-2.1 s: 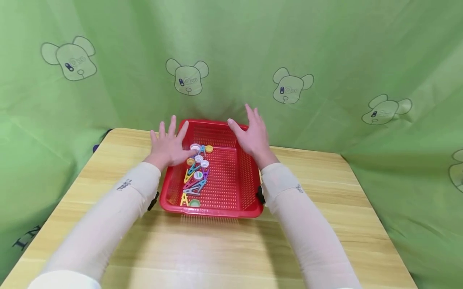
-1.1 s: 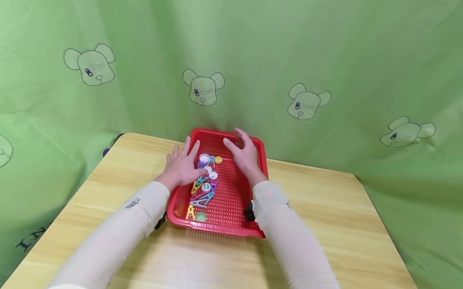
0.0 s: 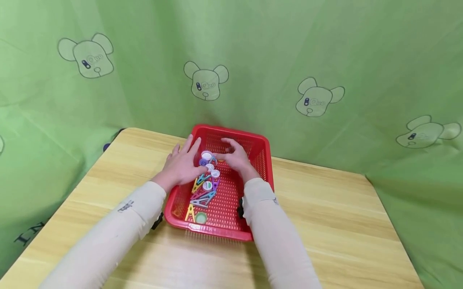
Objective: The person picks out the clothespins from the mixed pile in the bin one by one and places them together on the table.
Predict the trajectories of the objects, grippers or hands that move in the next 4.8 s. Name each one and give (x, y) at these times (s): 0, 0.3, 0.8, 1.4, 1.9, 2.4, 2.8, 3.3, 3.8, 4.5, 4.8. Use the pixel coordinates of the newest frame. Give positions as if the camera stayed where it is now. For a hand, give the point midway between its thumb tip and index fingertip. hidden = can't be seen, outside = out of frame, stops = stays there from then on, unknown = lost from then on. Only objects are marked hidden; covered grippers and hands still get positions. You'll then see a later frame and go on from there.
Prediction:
right hand: (230, 146) (229, 150) (229, 154) (226, 156) (226, 157) (227, 158) (226, 160) (226, 161) (228, 161) (229, 159) (230, 157)

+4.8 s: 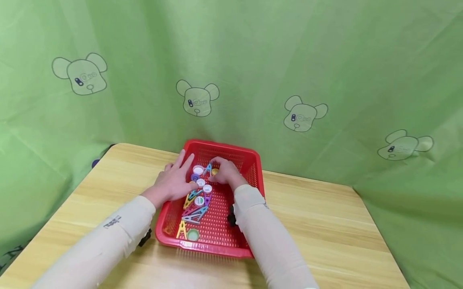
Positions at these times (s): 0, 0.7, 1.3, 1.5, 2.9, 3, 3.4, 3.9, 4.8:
light blue clothespin: (208, 169) (213, 163) (220, 157) (224, 155) (254, 157) (258, 157) (267, 161) (277, 169) (281, 177)
right hand: (221, 170) (226, 164) (234, 158) (237, 155) (266, 157) (269, 158) (280, 163) (289, 170) (292, 178)

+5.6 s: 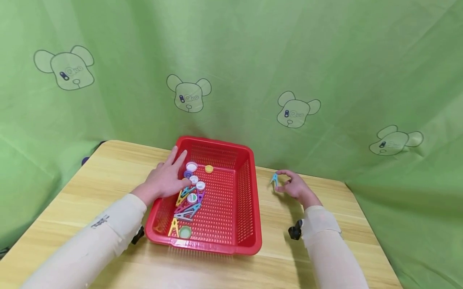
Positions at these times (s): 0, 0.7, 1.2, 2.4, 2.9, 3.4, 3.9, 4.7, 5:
right hand: (286, 180) (284, 182) (282, 182) (285, 180) (287, 167) (277, 155) (258, 143) (230, 153) (225, 159)

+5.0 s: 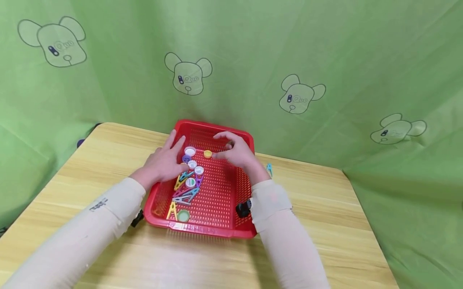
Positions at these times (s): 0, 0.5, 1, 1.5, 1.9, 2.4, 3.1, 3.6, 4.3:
right hand: (225, 146) (219, 154) (215, 162) (214, 171) (212, 178) (215, 180) (215, 181) (219, 177) (217, 183)

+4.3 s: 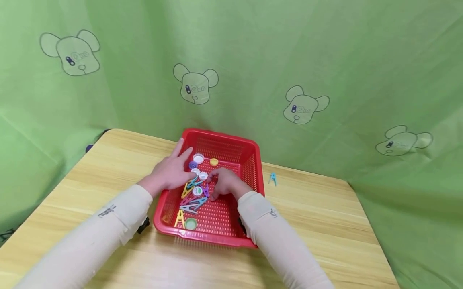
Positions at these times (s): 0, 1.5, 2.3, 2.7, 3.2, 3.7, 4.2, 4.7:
purple clothespin: (206, 192) (206, 192) (206, 187) (206, 183) (211, 176) (222, 162) (242, 154) (263, 156)
right hand: (221, 190) (219, 190) (219, 184) (219, 182) (224, 174) (234, 162) (253, 157) (272, 159)

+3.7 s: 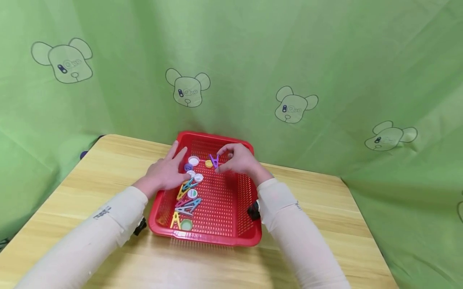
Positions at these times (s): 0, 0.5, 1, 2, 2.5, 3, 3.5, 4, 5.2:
purple clothespin: (215, 162) (233, 155) (253, 156) (276, 161) (282, 164) (282, 169) (282, 175) (279, 179) (278, 181)
right hand: (228, 163) (246, 157) (266, 158) (288, 163) (294, 166) (293, 172) (293, 177) stops

